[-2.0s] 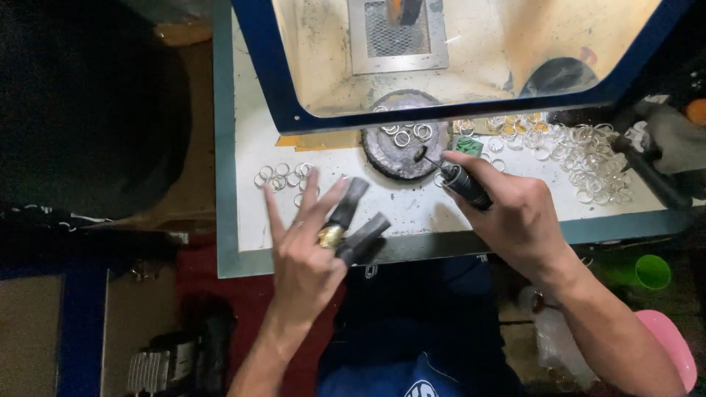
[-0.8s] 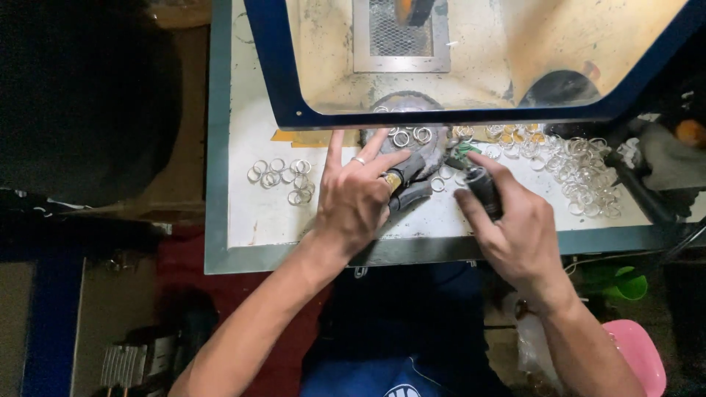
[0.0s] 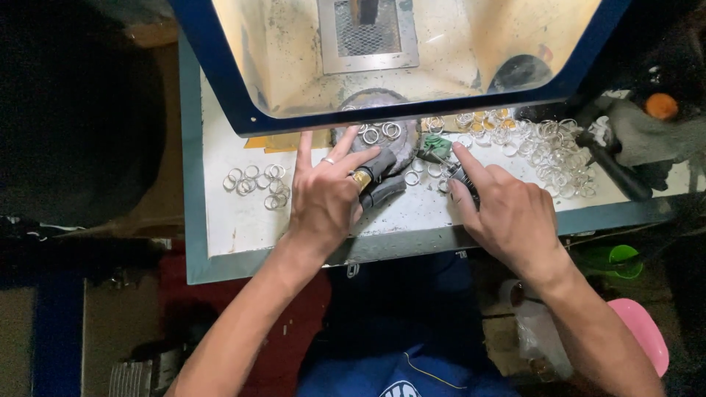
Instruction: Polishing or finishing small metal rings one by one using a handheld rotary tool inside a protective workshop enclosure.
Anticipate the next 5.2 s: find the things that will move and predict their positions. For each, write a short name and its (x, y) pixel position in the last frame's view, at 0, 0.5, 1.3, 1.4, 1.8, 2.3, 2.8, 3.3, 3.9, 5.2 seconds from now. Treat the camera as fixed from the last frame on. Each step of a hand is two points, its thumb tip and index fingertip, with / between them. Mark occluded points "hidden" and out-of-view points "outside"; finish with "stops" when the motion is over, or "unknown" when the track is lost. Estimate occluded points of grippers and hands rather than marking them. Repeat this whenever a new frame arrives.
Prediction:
black handheld rotary tool: (464, 182) (463, 183) (465, 181) (473, 174) (466, 178) (468, 179) (466, 180) (462, 189) (413, 192) (411, 193)
left hand: (337, 179)/(372, 175) (362, 171)/(376, 162) (347, 166)/(371, 162) (335, 186)/(371, 167) (357, 172)/(374, 158) (352, 161)/(372, 159) (353, 185)/(375, 158) (327, 179)/(342, 210) (327, 171)/(354, 194) (331, 169)/(348, 197)
right hand: (452, 185)/(458, 141) (449, 188)/(457, 143) (453, 185)/(459, 140) (461, 176)/(465, 131) (454, 181)/(450, 140) (457, 180)/(453, 140) (453, 182)/(451, 141) (454, 198)/(456, 162) (410, 205)/(406, 164) (410, 205)/(404, 163)

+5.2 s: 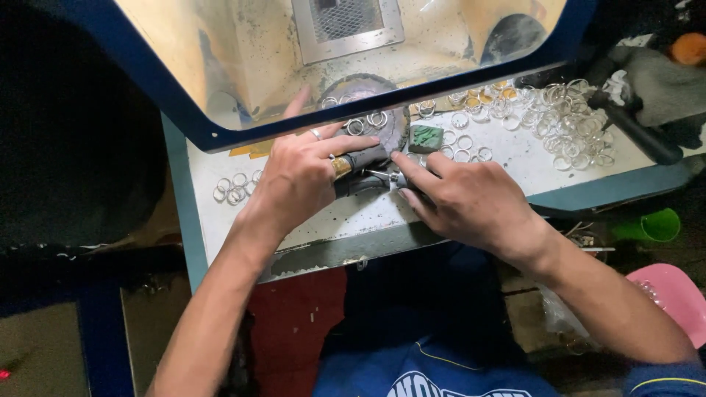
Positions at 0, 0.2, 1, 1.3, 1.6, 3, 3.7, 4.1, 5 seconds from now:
black handheld rotary tool: (406, 182) (406, 182) (406, 181) (406, 181) (406, 182) (404, 181) (430, 180) (403, 182) (402, 182)
left hand: (317, 167)/(338, 194) (321, 162)/(348, 182) (337, 164)/(371, 163) (337, 160)/(352, 169) (343, 160)/(358, 161) (324, 164)/(342, 183) (366, 169)/(371, 150) (367, 170)/(376, 148) (342, 148)/(359, 167)
right hand: (406, 195)/(395, 150) (403, 196)/(394, 151) (403, 193)/(395, 151) (402, 193)/(396, 150) (401, 195)/(396, 149) (402, 194)/(393, 149) (423, 192)/(418, 148) (401, 197)/(394, 150) (401, 196)/(393, 150)

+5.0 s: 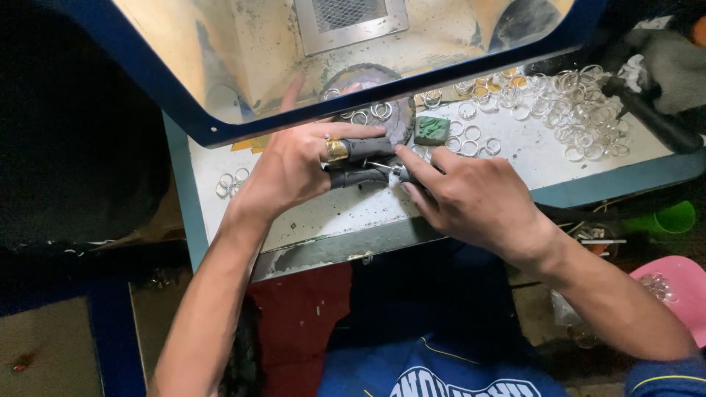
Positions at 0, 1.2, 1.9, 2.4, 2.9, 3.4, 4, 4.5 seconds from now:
left hand: (346, 141)/(363, 161) (331, 148)/(334, 187) (325, 157)/(345, 176) (326, 156)/(348, 172) (338, 154)/(350, 174) (337, 152)/(360, 161) (333, 152)/(367, 153) (342, 152)/(365, 159)

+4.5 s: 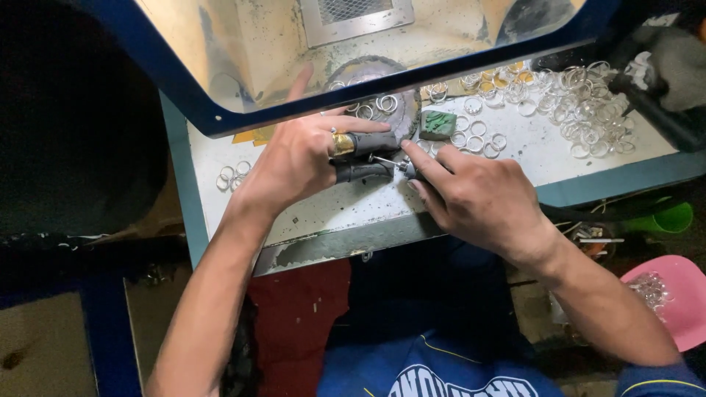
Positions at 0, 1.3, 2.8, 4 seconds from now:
black handheld rotary tool: (413, 170) (413, 169) (467, 162) (425, 163)
left hand: (348, 146)/(372, 153) (335, 145)/(365, 157) (314, 175)/(339, 154) (235, 270)/(249, 267)
right hand: (415, 184)/(407, 140) (412, 183)/(408, 138) (456, 167)/(458, 121) (415, 172)/(416, 132)

